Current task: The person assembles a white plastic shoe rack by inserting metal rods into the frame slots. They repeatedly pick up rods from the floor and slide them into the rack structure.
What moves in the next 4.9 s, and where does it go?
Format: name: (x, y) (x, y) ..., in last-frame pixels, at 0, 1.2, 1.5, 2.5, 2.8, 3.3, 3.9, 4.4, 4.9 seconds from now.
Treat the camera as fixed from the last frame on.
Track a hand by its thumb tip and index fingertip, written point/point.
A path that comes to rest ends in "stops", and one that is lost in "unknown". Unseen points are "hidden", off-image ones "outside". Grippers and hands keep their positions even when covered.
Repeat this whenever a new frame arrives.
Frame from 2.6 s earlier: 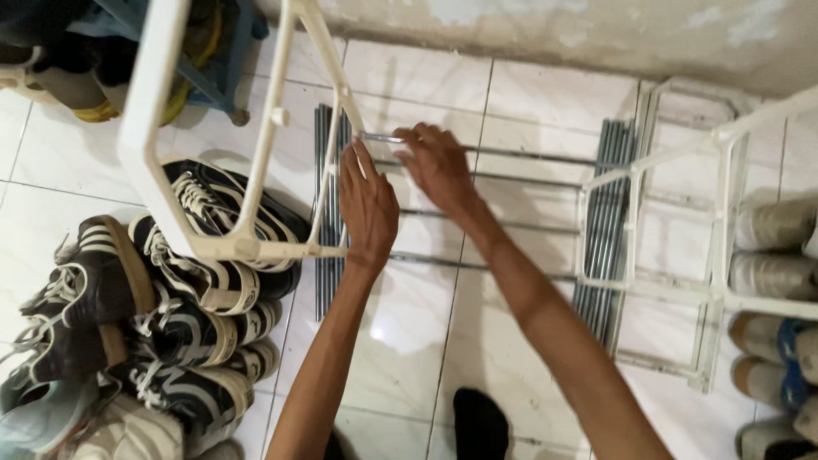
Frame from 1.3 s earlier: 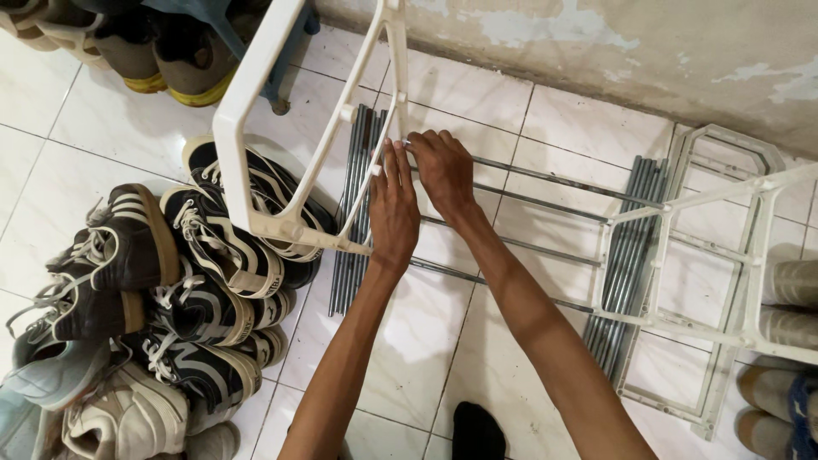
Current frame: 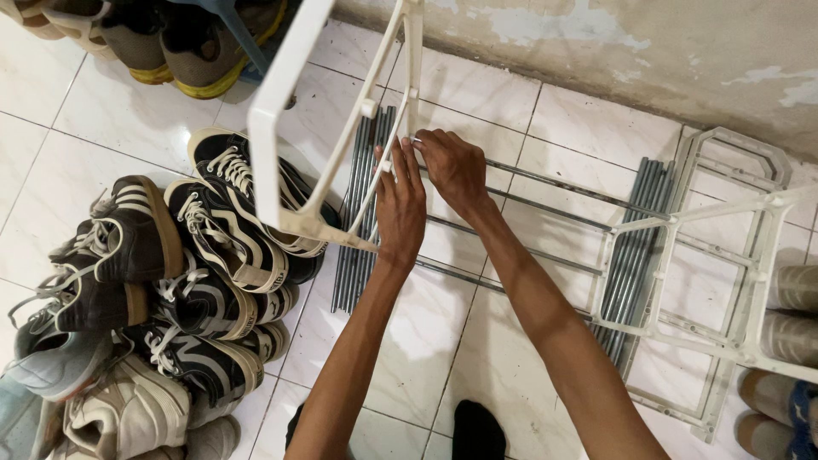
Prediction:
white plastic rack side frame: (368, 109) (373, 105) (373, 105) (375, 105) (372, 103) (377, 103) (354, 100) (363, 100) (361, 104)

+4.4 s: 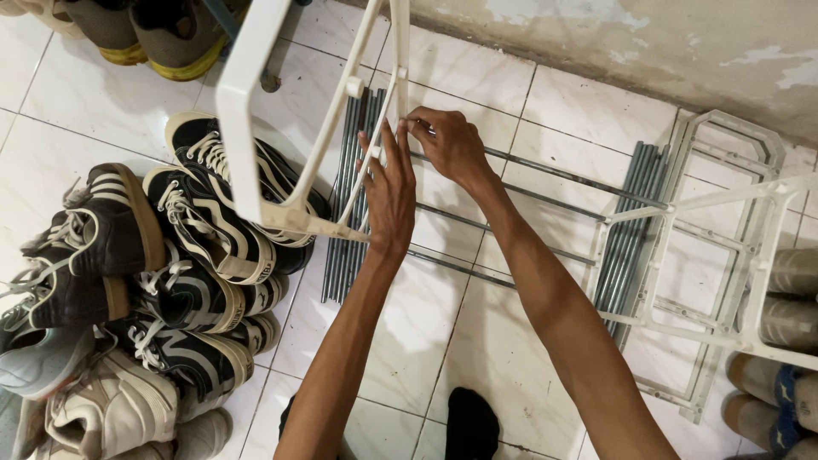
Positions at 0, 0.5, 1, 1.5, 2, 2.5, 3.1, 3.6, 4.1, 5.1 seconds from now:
gray metal rod: (534, 166) (534, 169) (532, 169) (533, 170) (532, 168) (530, 169) (531, 173) (531, 165) (553, 172) (521, 167)
white plastic rack side frame: (353, 87) (351, 91) (339, 87) (338, 87) (326, 85) (349, 90) (298, 77) (315, 78) (339, 109) (390, 164)
white plastic rack side frame: (760, 262) (760, 262) (760, 262) (760, 262) (760, 262) (760, 262) (760, 262) (760, 262) (760, 262) outside
left hand: (387, 176)/(396, 123) (384, 176)/(396, 125) (385, 178)/(396, 125) (383, 174)/(397, 124) (388, 174)/(397, 126) (386, 173)/(392, 123) (382, 172)/(388, 127) (386, 176)/(389, 127) (429, 173)/(422, 133) (629, 212)/(649, 196)
right hand: (406, 122)/(409, 125) (409, 128)/(414, 124) (409, 133)/(409, 126) (405, 129)/(411, 129) (409, 135)/(413, 129) (405, 131)/(410, 132) (403, 147)/(411, 152) (410, 135)/(417, 132) (465, 142)/(469, 140) (624, 245)/(670, 220)

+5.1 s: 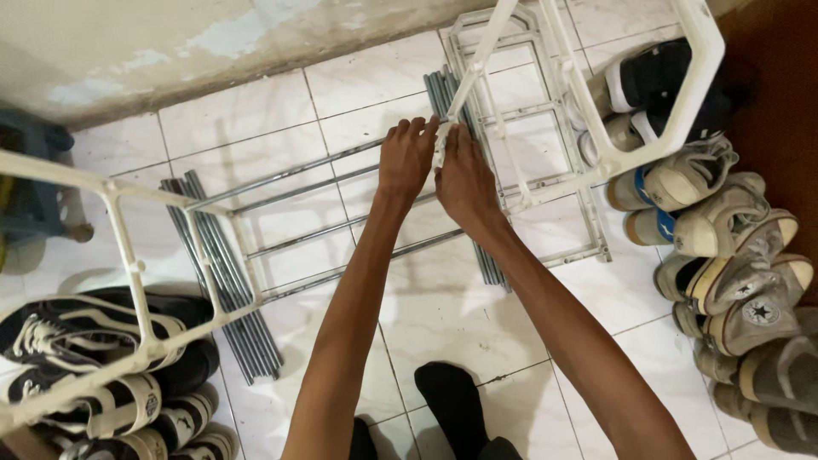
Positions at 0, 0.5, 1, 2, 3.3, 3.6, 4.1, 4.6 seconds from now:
gray metal rod: (313, 164) (319, 174) (308, 171) (313, 169) (316, 176) (316, 175) (329, 179) (311, 185)
left hand: (429, 140)/(433, 116) (436, 132)/(438, 122) (439, 129)/(437, 118) (438, 125)/(439, 117) (442, 121)/(436, 122) (441, 125)/(440, 119) (425, 116)/(423, 121) (425, 133)/(420, 136)
right hand: (439, 171)/(455, 128) (444, 170)/(457, 129) (439, 174)/(454, 127) (437, 177)/(455, 127) (440, 177)/(457, 129) (439, 178)/(456, 131) (440, 179)/(457, 128) (437, 157)/(441, 155)

